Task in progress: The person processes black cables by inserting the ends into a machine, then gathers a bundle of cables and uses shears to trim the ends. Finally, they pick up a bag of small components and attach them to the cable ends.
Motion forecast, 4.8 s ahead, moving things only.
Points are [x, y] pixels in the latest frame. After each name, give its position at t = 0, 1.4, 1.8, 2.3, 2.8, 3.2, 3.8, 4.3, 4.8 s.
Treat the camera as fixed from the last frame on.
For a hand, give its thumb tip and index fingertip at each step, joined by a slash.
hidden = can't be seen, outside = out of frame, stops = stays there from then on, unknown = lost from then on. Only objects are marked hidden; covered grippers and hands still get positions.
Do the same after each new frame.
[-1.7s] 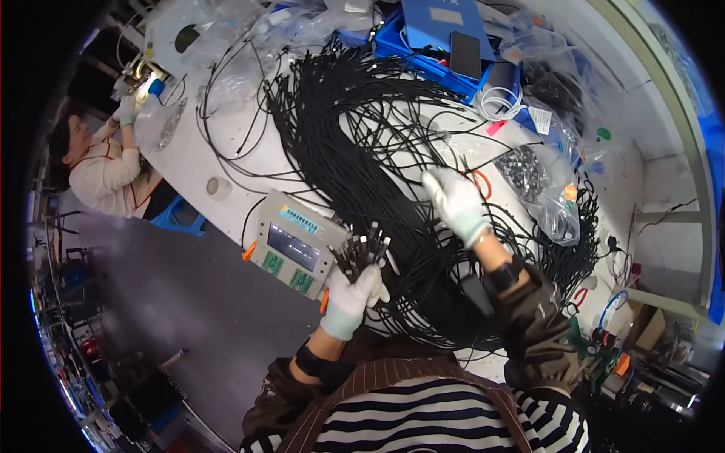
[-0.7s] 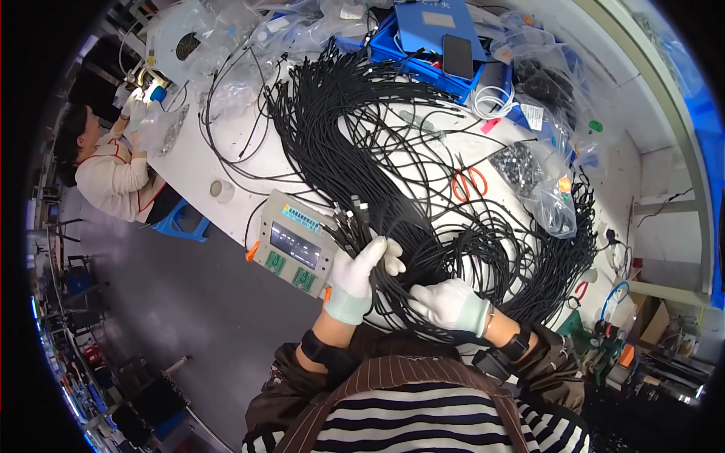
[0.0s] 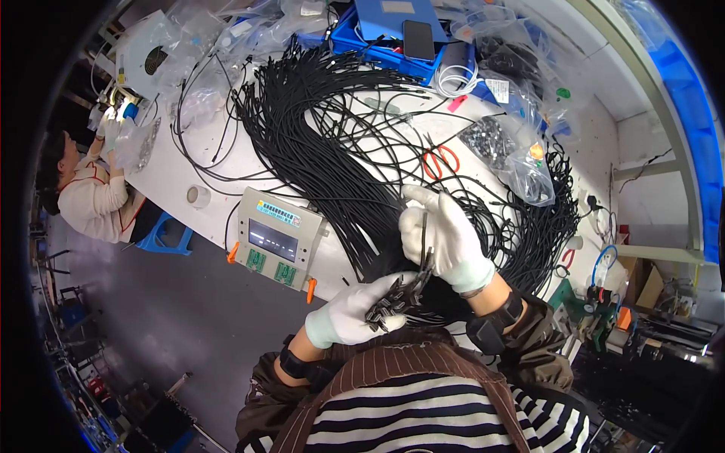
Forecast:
bundle of black cables: [399, 299] [333, 234] [332, 208] [340, 235] [318, 241] [306, 237] [381, 264] [352, 245] [336, 245]
left hand: [406, 309]/[409, 283] [352, 246]/[352, 233] [345, 210]/[352, 200] [350, 237]/[359, 228] [333, 247]/[341, 247] [328, 237]/[332, 228] [390, 279]/[389, 255] [376, 257]/[375, 243] [357, 256]/[354, 251]
right hand: [437, 199]/[407, 211] [376, 166]/[381, 159] [384, 228]/[390, 226] [378, 257]/[380, 251] [385, 257]/[385, 250] [366, 201]/[370, 195] [410, 189]/[391, 177] [366, 219]/[362, 202] [394, 153]/[397, 148]

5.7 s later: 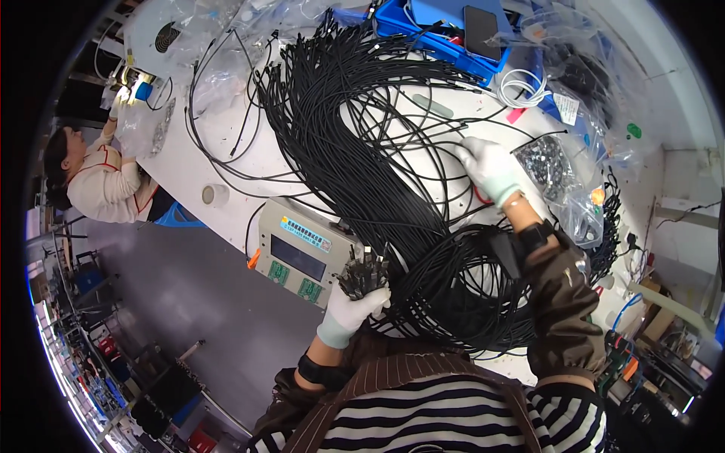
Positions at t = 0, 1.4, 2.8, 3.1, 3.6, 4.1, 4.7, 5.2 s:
bundle of black cables: [364, 279] [361, 328] [436, 396] [472, 376] [424, 341] [415, 336] [428, 336] [426, 325]
clear plastic bag of small connectors: [558, 183] [558, 183] [558, 183] [558, 183] [564, 188] [596, 226] [548, 270] [548, 270]
left hand: [387, 291]/[384, 285] [382, 345]/[381, 321] [441, 391]/[457, 372] [465, 370]/[477, 348] [440, 352]/[435, 341] [430, 347]/[428, 333] [443, 344]/[440, 331] [433, 340]/[430, 336]
right hand: [460, 154]/[465, 150] [399, 230]/[404, 221] [471, 414]/[472, 378] [494, 389]/[511, 369] [547, 214]/[571, 199] [567, 224]/[557, 210] [510, 347]/[516, 315] [559, 368]/[563, 374]

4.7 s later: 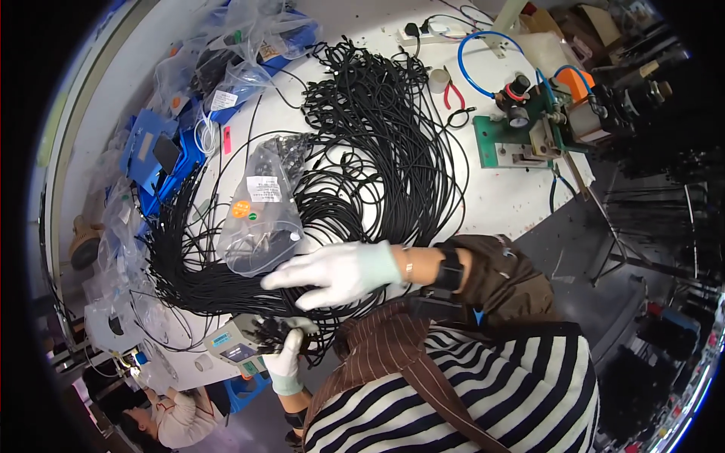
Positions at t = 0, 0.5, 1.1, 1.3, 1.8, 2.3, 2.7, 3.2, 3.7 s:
bundle of black cables: [273, 335] [265, 330] [221, 311] [229, 273] [210, 239] [230, 227] [235, 213] [223, 209] [229, 245]
clear plastic bag of small connectors: [266, 204] [266, 204] [266, 204] [266, 204] [244, 214] [251, 203] [269, 192] [249, 196] [243, 207]
blue and black handled shears: [557, 183] [544, 175] [546, 213] [417, 219] [263, 148] [261, 166] [276, 158] [261, 161] [240, 177]
left hand: [297, 328]/[292, 321] [289, 332]/[290, 330] [242, 295]/[238, 289] [245, 266]/[239, 262] [231, 225]/[228, 225] [252, 229]/[253, 227] [250, 217]/[261, 205] [233, 202]/[247, 191] [238, 235]/[233, 222]
right hand: [300, 291]/[276, 268] [540, 179]/[555, 177] [542, 215]/[543, 210] [412, 227]/[418, 195] [277, 181]/[277, 168] [285, 168]/[273, 179] [303, 166]/[296, 171] [268, 169]/[279, 154] [256, 195]/[260, 189]

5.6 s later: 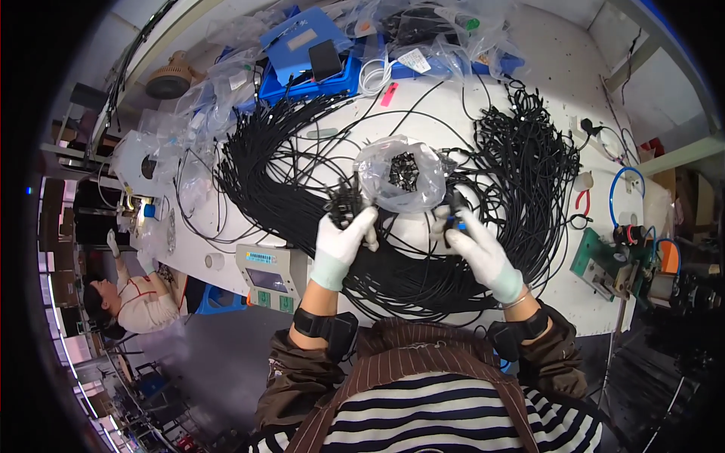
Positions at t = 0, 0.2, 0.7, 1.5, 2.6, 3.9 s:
bundle of black cables: [346, 206] [340, 209] [356, 209] [370, 219] [362, 177] [356, 200]
blue and black handled shears: [459, 217] [434, 238] [385, 233] [422, 243] [402, 200] [412, 215]
left hand: [362, 205]/[363, 212] [360, 216]/[363, 225] [375, 211]/[379, 211] [392, 232]/[389, 239] [381, 186]/[382, 194] [379, 210]/[381, 219]
right hand: [445, 240]/[443, 211] [431, 261]/[427, 238] [385, 235]/[385, 219] [421, 260]/[422, 232] [397, 216]/[400, 224] [410, 233]/[407, 221]

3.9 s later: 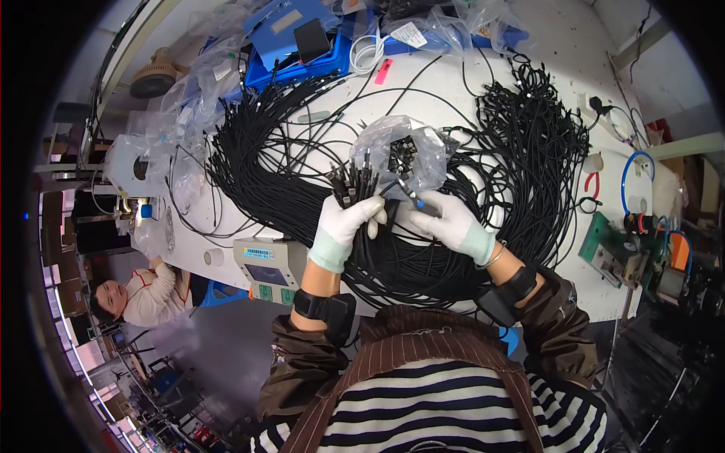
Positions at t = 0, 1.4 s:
blue and black handled shears: [416, 200] [407, 214]
left hand: [379, 198]/[381, 208] [375, 214]/[378, 215]

